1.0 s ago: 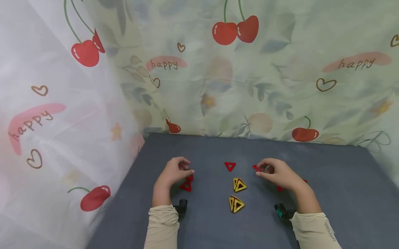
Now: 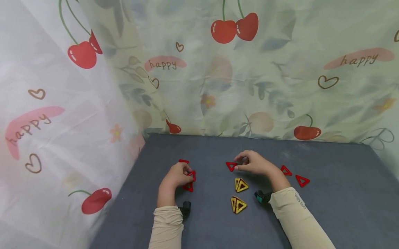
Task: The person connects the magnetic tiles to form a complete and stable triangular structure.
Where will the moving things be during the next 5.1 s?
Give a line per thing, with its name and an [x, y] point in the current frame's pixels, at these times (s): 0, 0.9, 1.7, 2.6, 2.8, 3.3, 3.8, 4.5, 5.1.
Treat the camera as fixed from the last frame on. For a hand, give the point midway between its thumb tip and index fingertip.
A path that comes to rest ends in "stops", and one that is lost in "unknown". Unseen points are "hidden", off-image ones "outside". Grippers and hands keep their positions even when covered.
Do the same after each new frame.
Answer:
red and yellow triangular magnetic tile: [231, 166] [231, 167] [230, 170] [229, 175] stops
red and yellow triangular magnetic tile: [192, 176] [211, 176] [216, 177] [223, 177] stops
left hand: [193, 174] [212, 174] [216, 175] [220, 176] [220, 176] [220, 176] [220, 176] [194, 159] [187, 161]
right hand: [234, 163] [233, 165] [233, 168] [232, 172] [233, 172] [231, 170] [227, 169] stops

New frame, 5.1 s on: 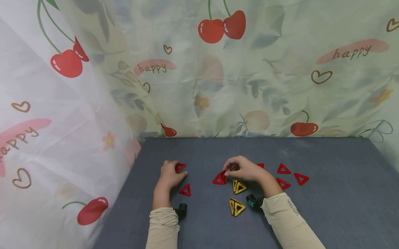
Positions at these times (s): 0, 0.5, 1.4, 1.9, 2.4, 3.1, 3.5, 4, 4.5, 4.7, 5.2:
red and yellow triangular magnetic tile: [180, 167] [183, 170] [188, 172] [192, 173] [197, 172] [211, 173] [213, 174] [214, 176] [216, 177] stops
left hand: [183, 164] [184, 168] [190, 170] [192, 170] [198, 171] [211, 171] [212, 170] [214, 172] [215, 175] stops

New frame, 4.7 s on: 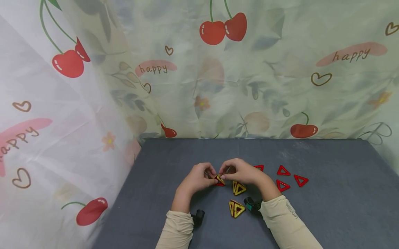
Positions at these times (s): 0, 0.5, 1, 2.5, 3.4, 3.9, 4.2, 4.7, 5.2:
red and yellow triangular magnetic tile: hidden hidden hidden hidden [185, 191] [186, 190] [187, 189] [196, 186] [206, 186]
left hand: [216, 176] [216, 176] [217, 176] [216, 177] [184, 182] [183, 186] [184, 185] [194, 183] [203, 181]

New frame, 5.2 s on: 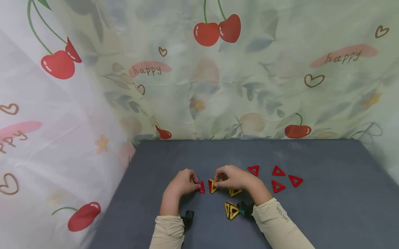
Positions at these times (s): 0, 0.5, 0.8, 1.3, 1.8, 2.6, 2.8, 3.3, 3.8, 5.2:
red and yellow triangular magnetic tile: [201, 187] [208, 187] [207, 187] [208, 185] [210, 187] [209, 184] [209, 183] hidden hidden hidden
left hand: [199, 183] [205, 182] [206, 186] [210, 181] [212, 177] [211, 177] [211, 176] [214, 173] [252, 182] [275, 184]
right hand: [214, 182] [214, 184] [215, 184] [215, 184] [215, 184] [216, 180] [219, 176] [254, 169] [285, 169] [293, 181]

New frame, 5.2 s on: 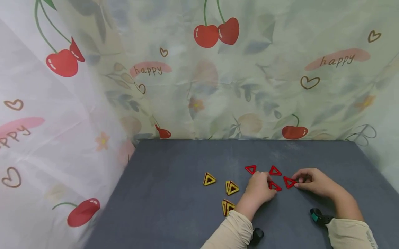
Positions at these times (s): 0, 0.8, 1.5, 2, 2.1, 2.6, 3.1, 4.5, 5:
red and yellow triangular magnetic tile: [274, 187] [269, 190] [270, 194] [269, 197] [269, 198] [268, 201] [264, 198] [260, 192] [262, 191]
red and yellow triangular magnetic tile: [289, 182] [276, 189] [274, 189] [269, 189] [268, 189] [266, 191] [262, 188] [257, 183] [258, 183]
red and yellow triangular magnetic tile: [275, 171] [275, 171] [275, 171] [275, 171] [275, 171] [275, 171] [274, 171] [272, 190] [269, 191]
left hand: [271, 184] [268, 188] [266, 191] [264, 187] [265, 186] [262, 190] [258, 187] [253, 183] [254, 184]
right hand: [289, 181] [276, 185] [274, 186] [270, 184] [269, 185] [267, 183] [267, 175] [267, 188] [265, 190]

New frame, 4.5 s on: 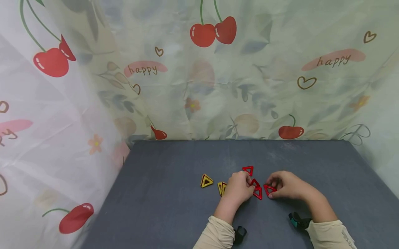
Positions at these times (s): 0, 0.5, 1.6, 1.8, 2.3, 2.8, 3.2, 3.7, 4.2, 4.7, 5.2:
red and yellow triangular magnetic tile: [255, 184] [256, 184] [256, 186] [257, 187] [258, 187] [258, 187] [258, 187] [257, 188] [260, 194] stops
red and yellow triangular magnetic tile: [269, 190] [267, 192] [265, 188] [263, 188] [263, 189] [262, 189] [263, 189] [262, 189] [262, 188] hidden hidden
right hand: [265, 189] [263, 191] [262, 187] [261, 187] [259, 186] [259, 187] [260, 185] [260, 184] [258, 185] [256, 176] [248, 167]

